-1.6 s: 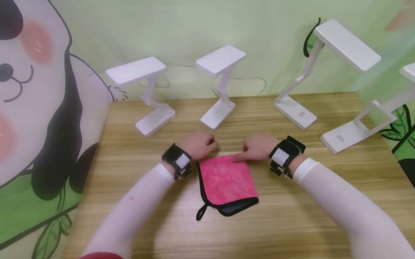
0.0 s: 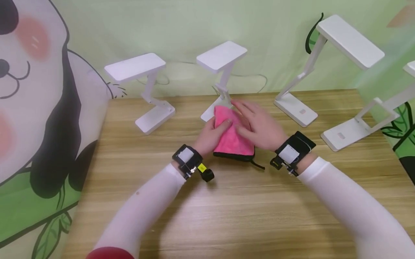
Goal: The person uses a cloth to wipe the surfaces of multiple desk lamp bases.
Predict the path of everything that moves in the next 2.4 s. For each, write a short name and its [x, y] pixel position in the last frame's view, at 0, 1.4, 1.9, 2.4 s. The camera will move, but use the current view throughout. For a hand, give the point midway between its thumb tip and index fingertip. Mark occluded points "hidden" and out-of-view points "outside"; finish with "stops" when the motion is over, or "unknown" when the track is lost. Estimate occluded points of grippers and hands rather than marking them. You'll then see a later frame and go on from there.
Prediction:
pink cloth with black trim: [231, 135] [234, 114] stops
left hand: [227, 121] [161, 116] [153, 100] [155, 100]
right hand: [228, 116] [237, 113] stops

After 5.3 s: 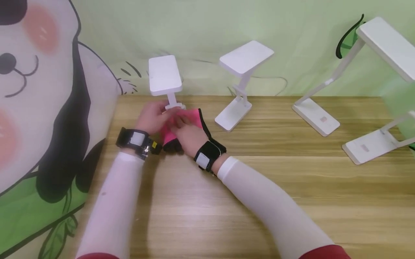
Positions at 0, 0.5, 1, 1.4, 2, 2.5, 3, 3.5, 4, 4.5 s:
pink cloth with black trim: [184, 126] [184, 137] [184, 119] [186, 138] [185, 122] [185, 133] [185, 125] [185, 133] [183, 122] [185, 136]
right hand: [174, 128] [178, 138] [173, 123] [180, 139] [175, 125] [178, 135] [176, 129] [177, 135] [174, 125] [180, 137]

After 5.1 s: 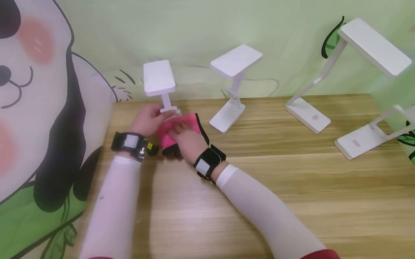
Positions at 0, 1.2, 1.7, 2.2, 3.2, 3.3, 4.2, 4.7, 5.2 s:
pink cloth with black trim: [180, 131] [180, 129] [182, 141] [179, 125] [178, 124] [178, 124] [182, 146] [179, 124] [181, 139]
right hand: [173, 133] [172, 132] [175, 143] [168, 128] [168, 129] [167, 128] [177, 149] [167, 129] [175, 142]

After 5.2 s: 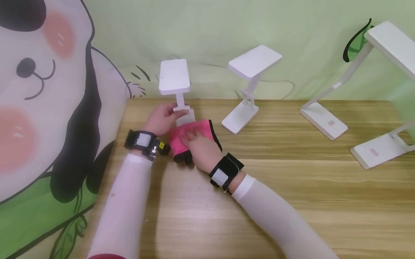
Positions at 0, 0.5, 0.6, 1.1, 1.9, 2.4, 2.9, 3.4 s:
pink cloth with black trim: [193, 138] [195, 146] [195, 146] [191, 132] [193, 136] [209, 142] [211, 145] [219, 143]
small white folding desk lamp: [181, 105] [181, 106] [180, 106] [181, 106] [179, 105] [175, 97] stops
left hand: [188, 113] [188, 112] [188, 112] [188, 112] [186, 110] [182, 100] [182, 100] [174, 95]
right hand: [187, 141] [191, 149] [191, 149] [183, 134] [189, 141] [215, 136] [215, 139] [223, 136]

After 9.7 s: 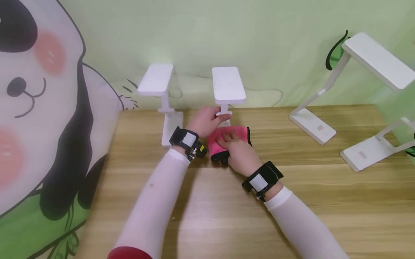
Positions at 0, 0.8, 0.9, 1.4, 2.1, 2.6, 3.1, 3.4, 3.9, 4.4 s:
right hand: [220, 144] [215, 139] [213, 138] [223, 152] [217, 141] [221, 151] [217, 139] [217, 140] [217, 146] [219, 146]

